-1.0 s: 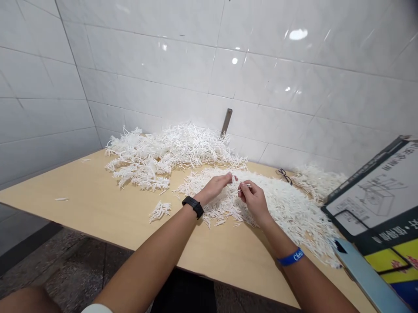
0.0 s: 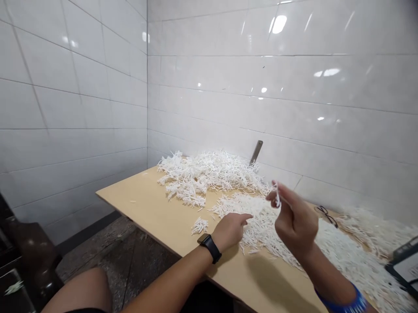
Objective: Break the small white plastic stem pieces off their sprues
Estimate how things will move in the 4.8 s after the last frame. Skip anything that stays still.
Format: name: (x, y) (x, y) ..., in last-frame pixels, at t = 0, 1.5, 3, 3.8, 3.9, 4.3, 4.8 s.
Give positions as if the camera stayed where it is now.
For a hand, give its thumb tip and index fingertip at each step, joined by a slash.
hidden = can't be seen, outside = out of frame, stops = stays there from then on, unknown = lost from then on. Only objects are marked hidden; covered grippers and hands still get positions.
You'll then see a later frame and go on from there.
small white sprue with stem pieces: (200, 226) (193, 226) (194, 240) (197, 225) (198, 230) (199, 222) (196, 219)
left hand: (244, 223)/(254, 221) (195, 215)/(193, 223) (188, 207)/(189, 216) (196, 214)/(192, 226) (189, 207)/(189, 220) (194, 220)/(197, 216) (176, 205)/(182, 200)
right hand: (277, 197)/(273, 180) (193, 226)/(202, 238) (195, 234)/(207, 243) (198, 226)/(203, 237) (198, 229)/(204, 240) (204, 218)/(206, 229) (198, 216)/(199, 221)

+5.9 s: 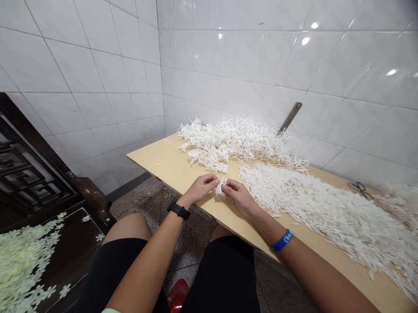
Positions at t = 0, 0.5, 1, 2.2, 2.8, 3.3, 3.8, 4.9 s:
small white sprue with stem pieces: (220, 187) (222, 184) (224, 185) (221, 195) (236, 183) (248, 172) outside hidden
left hand: (220, 181)/(221, 186) (224, 187)/(222, 193) (223, 184)/(222, 191) (214, 172)/(216, 178) (210, 172)/(216, 173) (195, 166)/(199, 164) (200, 173)/(202, 168) (232, 192)/(233, 191)
right hand: (222, 186)/(226, 191) (224, 186)/(226, 195) (224, 183)/(228, 197) (221, 196)/(226, 206) (234, 180)/(229, 190) (250, 170)/(244, 172) (346, 114)/(356, 91) (225, 177)/(221, 177)

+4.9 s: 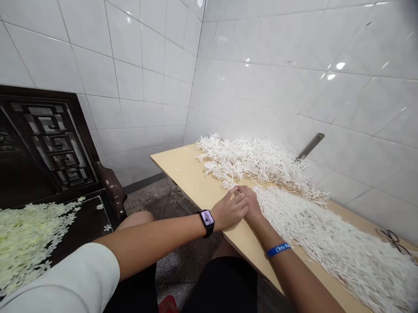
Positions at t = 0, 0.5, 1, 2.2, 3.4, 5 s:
large branched white plastic sprue: hidden (232, 187) (228, 189) (227, 190) (228, 190) (215, 213)
tangled clump of white plastic sprues: hidden hidden hidden hidden (223, 168) (244, 145)
left hand: (244, 209)/(245, 208) (228, 189)/(230, 185) (223, 186)/(227, 186) (227, 190)/(228, 187) (225, 190)/(224, 194) (256, 142)/(255, 144)
right hand: (237, 193)/(233, 192) (241, 189)/(237, 187) (231, 195)/(229, 188) (233, 189)/(232, 195) (234, 188)/(231, 189) (224, 198)/(228, 212)

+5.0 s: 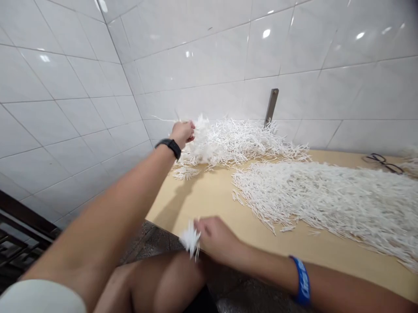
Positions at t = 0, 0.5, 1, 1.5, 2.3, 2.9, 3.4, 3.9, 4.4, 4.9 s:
large branched white plastic sprue: (191, 239) (209, 204) (208, 206) (206, 208) (200, 218) (199, 235) (203, 209) (202, 210) (199, 220) (199, 215)
tangled clump of white plastic sprues: (199, 139) (200, 159) (191, 161) hidden hidden hidden hidden hidden hidden hidden
left hand: (209, 130)/(208, 132) (208, 148)/(205, 151) (189, 183)/(199, 190) (200, 201)/(201, 209) (200, 198)/(207, 194) (191, 191)/(194, 203) (200, 201)/(201, 193) (199, 196)/(205, 204) (199, 196)/(199, 209) (197, 195)/(200, 201)
right hand: (197, 212)/(206, 228) (207, 196)/(212, 193) (206, 196)/(208, 200) (205, 199)/(212, 206) (202, 201)/(205, 205) (199, 213)/(211, 221) (207, 196)/(210, 204) (205, 196)/(210, 204) (200, 203)/(212, 209) (205, 203)/(210, 213)

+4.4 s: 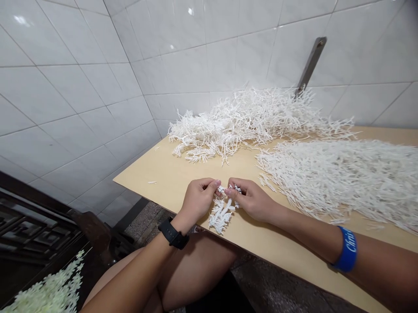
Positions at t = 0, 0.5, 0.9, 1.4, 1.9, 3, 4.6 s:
large branched white plastic sprue: (223, 210) (222, 203) (225, 199) (223, 213) (221, 204) (220, 220) hidden
left hand: (220, 181)/(220, 195) (218, 180)/(221, 187) (222, 180)/(235, 183) (213, 178)/(218, 191) (221, 180)/(230, 187) (213, 176)/(215, 185) (319, 184)/(300, 157)
right hand: (224, 189)/(239, 196) (230, 189)/(235, 201) (229, 186)/(227, 193) (227, 201)/(236, 208) (225, 192)/(229, 202) (227, 199)/(233, 212) unknown

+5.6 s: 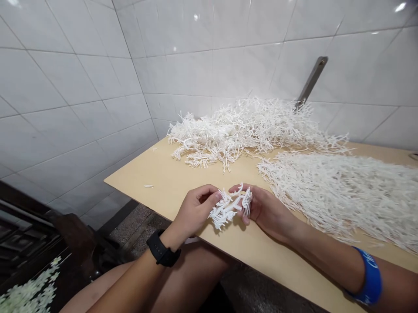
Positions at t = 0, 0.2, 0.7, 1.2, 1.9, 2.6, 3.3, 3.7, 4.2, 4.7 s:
large branched white plastic sprue: (229, 206) (230, 206) (233, 210) (240, 198) (232, 212) (235, 212) (236, 203) (244, 220) (240, 200) (246, 198)
left hand: (222, 194)/(221, 203) (221, 191)/(221, 200) (223, 194)/(223, 203) (218, 185)/(238, 195) (222, 187)/(230, 198) (230, 191)/(238, 195) (226, 186)/(237, 193) (214, 177)/(217, 192) (211, 177)/(218, 180) (209, 191)/(214, 186)
right hand: (249, 186)/(231, 196) (259, 176)/(236, 203) (230, 216)/(232, 223) (239, 196)/(237, 211) (230, 204)/(235, 222) (222, 211)/(228, 221) (229, 200)/(234, 214) (227, 211)/(237, 226) (234, 191)/(230, 202) (240, 191)/(235, 192)

